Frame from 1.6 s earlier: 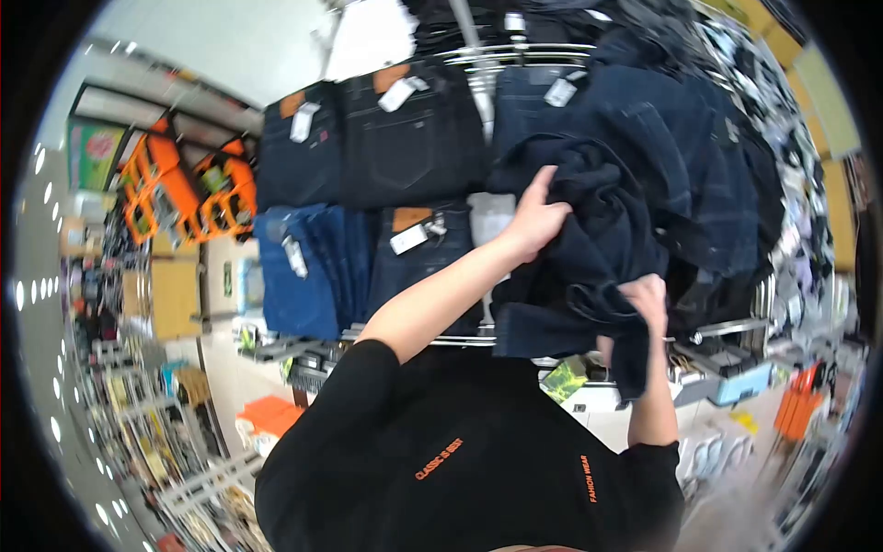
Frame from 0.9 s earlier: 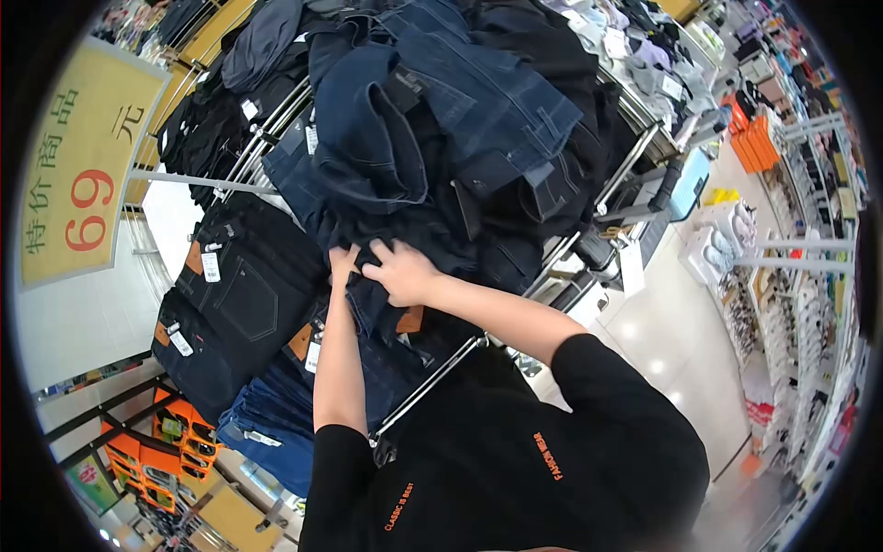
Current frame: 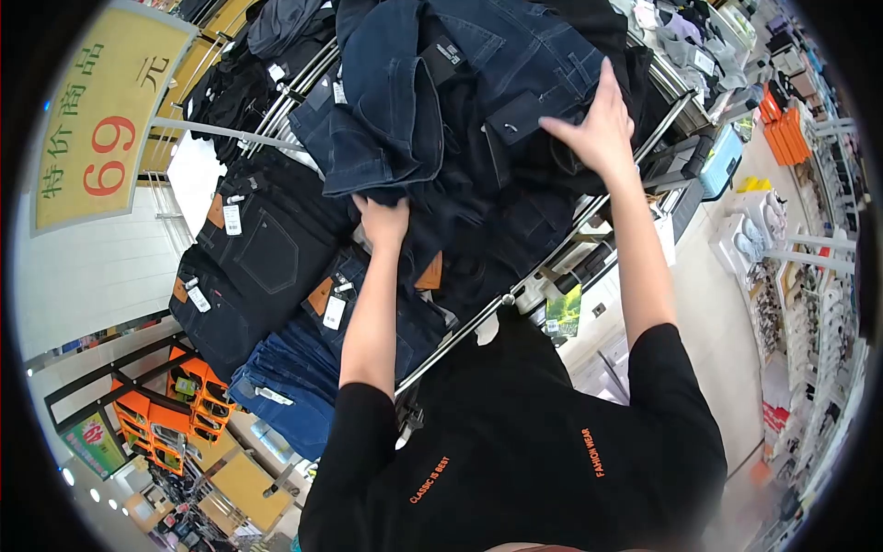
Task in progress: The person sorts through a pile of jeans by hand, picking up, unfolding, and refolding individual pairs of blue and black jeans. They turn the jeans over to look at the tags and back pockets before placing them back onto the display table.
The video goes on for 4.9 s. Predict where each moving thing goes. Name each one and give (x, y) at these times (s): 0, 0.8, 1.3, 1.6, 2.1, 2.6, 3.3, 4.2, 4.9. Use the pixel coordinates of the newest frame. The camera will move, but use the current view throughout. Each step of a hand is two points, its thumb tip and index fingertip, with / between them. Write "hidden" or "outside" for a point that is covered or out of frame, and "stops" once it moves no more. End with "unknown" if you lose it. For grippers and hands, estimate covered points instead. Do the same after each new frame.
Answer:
dark navy jeans: (430, 221) (403, 232) (395, 232) (390, 215) (371, 202) (350, 182) stops
black jeans with brown leather patch: (476, 273) (476, 273) (476, 273) (476, 273) (476, 273) (468, 261) (440, 276) (416, 322) (431, 348)
left hand: (406, 199)/(366, 180) (422, 303)/(375, 274) (402, 278)/(376, 250) (340, 213)/(330, 195) (342, 143)/(315, 117) (394, 390)/(400, 374) (338, 376)/(353, 334) (304, 439)/(290, 400) (398, 426)/(388, 415)
right hand: (546, 126)/(598, 64) (457, 291)/(482, 237) (467, 296)/(473, 259) (455, 296)/(475, 250) (431, 284)/(423, 239) (422, 249)/(430, 233) (461, 389)/(456, 355) (514, 362)/(471, 355) (475, 327)/(473, 298)

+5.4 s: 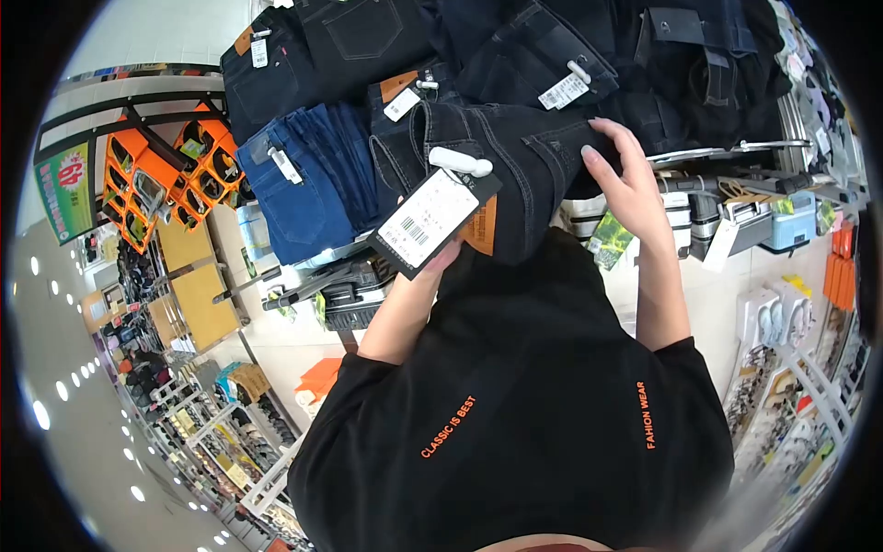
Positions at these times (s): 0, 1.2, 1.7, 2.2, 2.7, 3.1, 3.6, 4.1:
black jeans with brown leather patch: (508, 172) (347, 189) (368, 153) (364, 71) (387, 31) stops
left hand: (378, 208)/(437, 175) (259, 192)/(281, 173) (274, 158)/(317, 130) (311, 75)/(324, 51) (351, 18)/(341, 16) stops
right hand: (587, 153)/(596, 126) (368, 138)/(388, 119) (399, 91)/(409, 84) (398, 1)/(413, 21) outside/(426, 6) stops

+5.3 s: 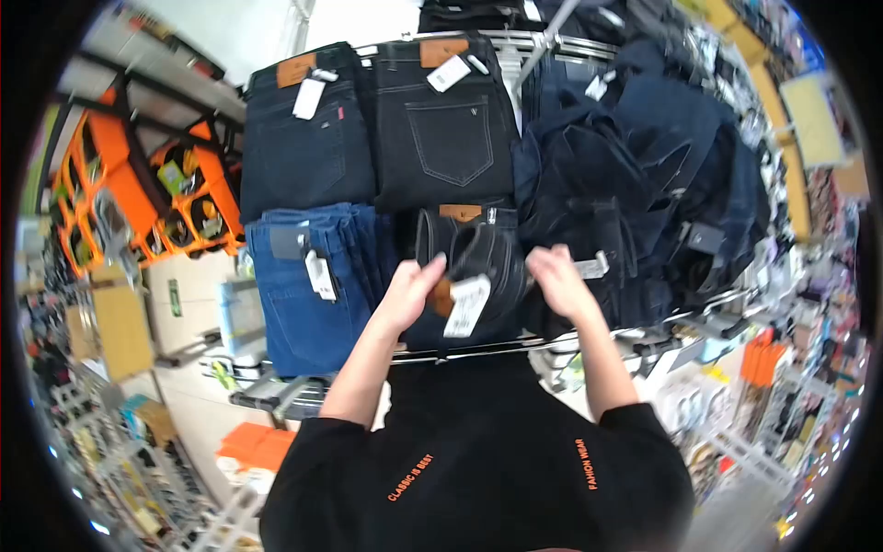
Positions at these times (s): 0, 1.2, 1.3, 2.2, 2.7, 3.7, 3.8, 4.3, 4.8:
black jeans with brown leather patch: (476, 273) (510, 388) (534, 390) (574, 386) (559, 358) (578, 356) (580, 359) (562, 383) (412, 469)
left hand: (440, 256)/(445, 284) (409, 336)/(413, 317) (432, 354)/(454, 331) (504, 347)/(529, 336) (507, 322)/(485, 305) (481, 333)/(486, 295) (493, 336)/(499, 298) (527, 395)/(522, 377) (301, 542)/(284, 516)
right hand: (534, 260)/(533, 266) (596, 411)/(607, 399) (607, 406)/(615, 395) (622, 404)/(637, 369) (650, 324)/(636, 321) (677, 333)/(642, 327) (662, 354)/(634, 343) (540, 439)/(531, 420) (560, 366)/(502, 357)

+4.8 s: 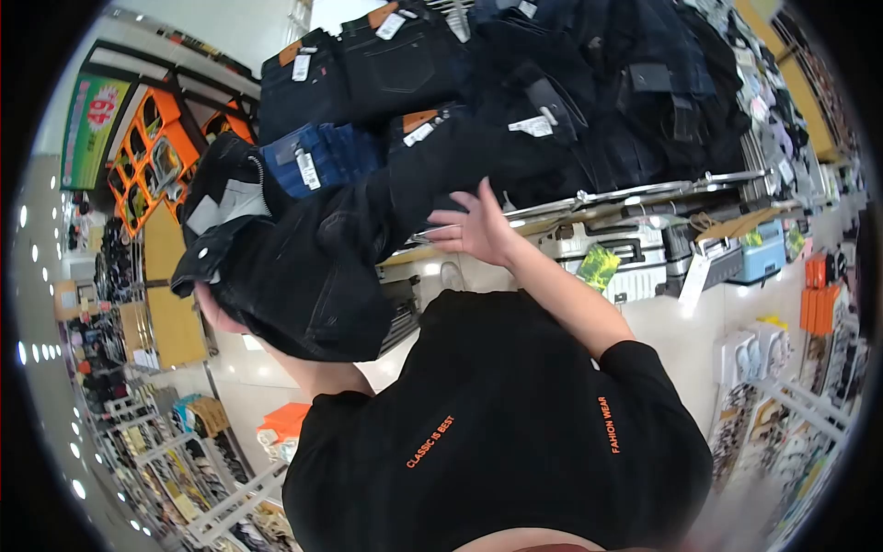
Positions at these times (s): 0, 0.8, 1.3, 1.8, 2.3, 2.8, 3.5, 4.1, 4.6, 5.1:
black jeans with brown leather patch: (324, 255) (274, 230) (350, 170) (329, 189) (331, 207) (418, 127) (500, 119) (488, 124) (544, 144) (558, 141)
left hand: (204, 289)/(203, 255) (196, 270)/(203, 251) (218, 180)/(222, 170) (221, 201)/(223, 188) (194, 246)/(195, 233) (255, 155)/(258, 143) (342, 128)/(334, 129) (294, 143)/(302, 145) (329, 173)/(330, 167) (337, 154)/(345, 159)
right hand: (486, 178)/(445, 198) (578, 93)/(530, 58) (698, 123)/(686, 114) (438, 178)/(434, 134) (492, 181)/(482, 161) (690, 124)/(705, 96) (705, 152)/(730, 168) (745, 170)/(745, 168) (710, 176)/(724, 180) (722, 179)/(730, 179)

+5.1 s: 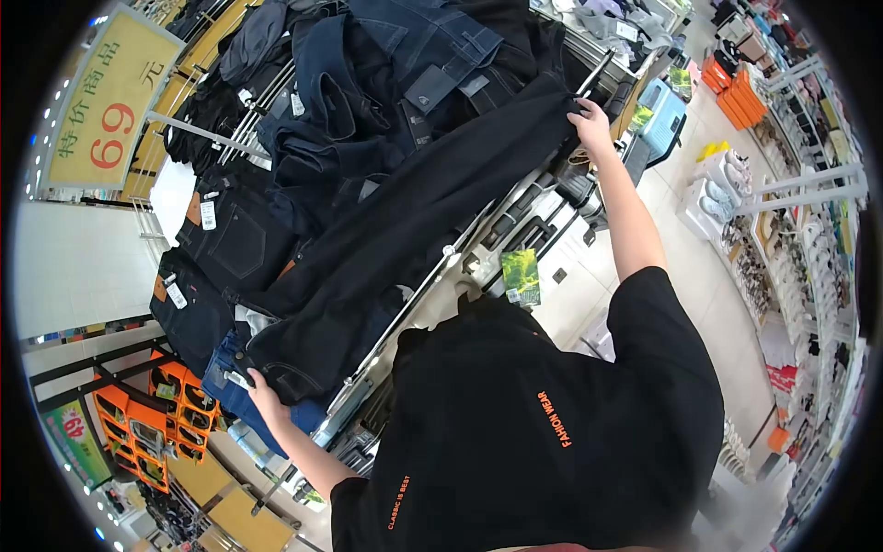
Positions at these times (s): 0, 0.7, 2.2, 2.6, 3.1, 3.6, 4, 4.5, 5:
black jeans with brown leather patch: (386, 232) (375, 259) (305, 359) (309, 326) (347, 274) (368, 267) (387, 267) (291, 279) (293, 266)
left hand: (249, 368)/(259, 362) (220, 443)/(212, 413) (245, 436)/(234, 419) (220, 411)/(215, 398) (214, 391)/(225, 381) (247, 313)/(236, 311) (290, 290)/(285, 307) (178, 368)/(180, 350) (180, 348)/(182, 335)
right hand: (566, 112)/(575, 101) (585, 92)/(588, 91) (605, 60)/(606, 60) (622, 62)/(620, 67) (605, 85)/(599, 87) (546, 99)/(555, 100) (553, 112)/(565, 105) (564, 63)/(577, 69) (563, 20)/(572, 24)

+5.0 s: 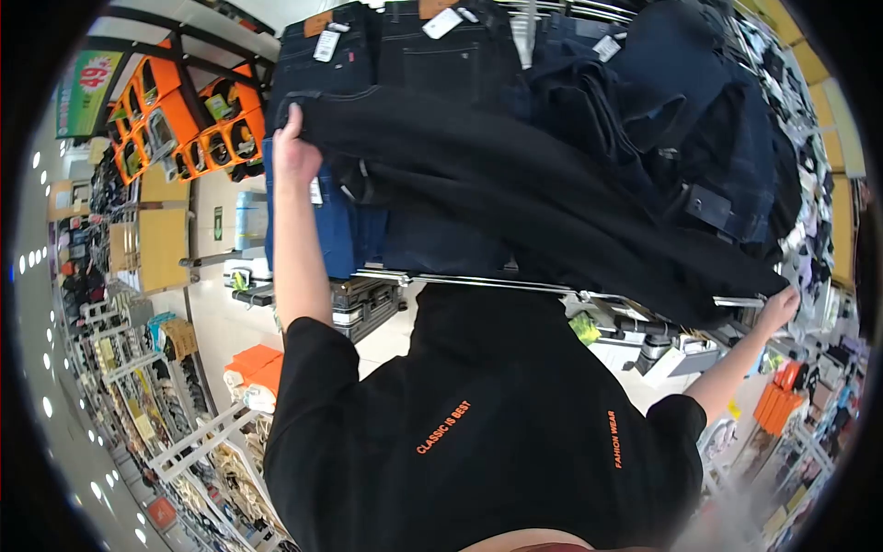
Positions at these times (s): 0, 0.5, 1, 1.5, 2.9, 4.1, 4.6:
black jeans with brown leather patch: (504, 186) (547, 231) (567, 238) (587, 250) (520, 232) (562, 249) (540, 234)
left hand: (294, 107)/(307, 95) (362, 198)/(377, 212) (392, 149)/(399, 151) (306, 156)/(323, 149) (323, 152)/(319, 138) (361, 140)/(365, 146) (348, 186)/(343, 162)
right hand: (792, 286)/(791, 288) (744, 309)/(737, 312) (756, 275)/(749, 272) (773, 304)/(765, 297) (765, 325)/(763, 319) (758, 304)/(751, 298) (773, 313)/(768, 296)

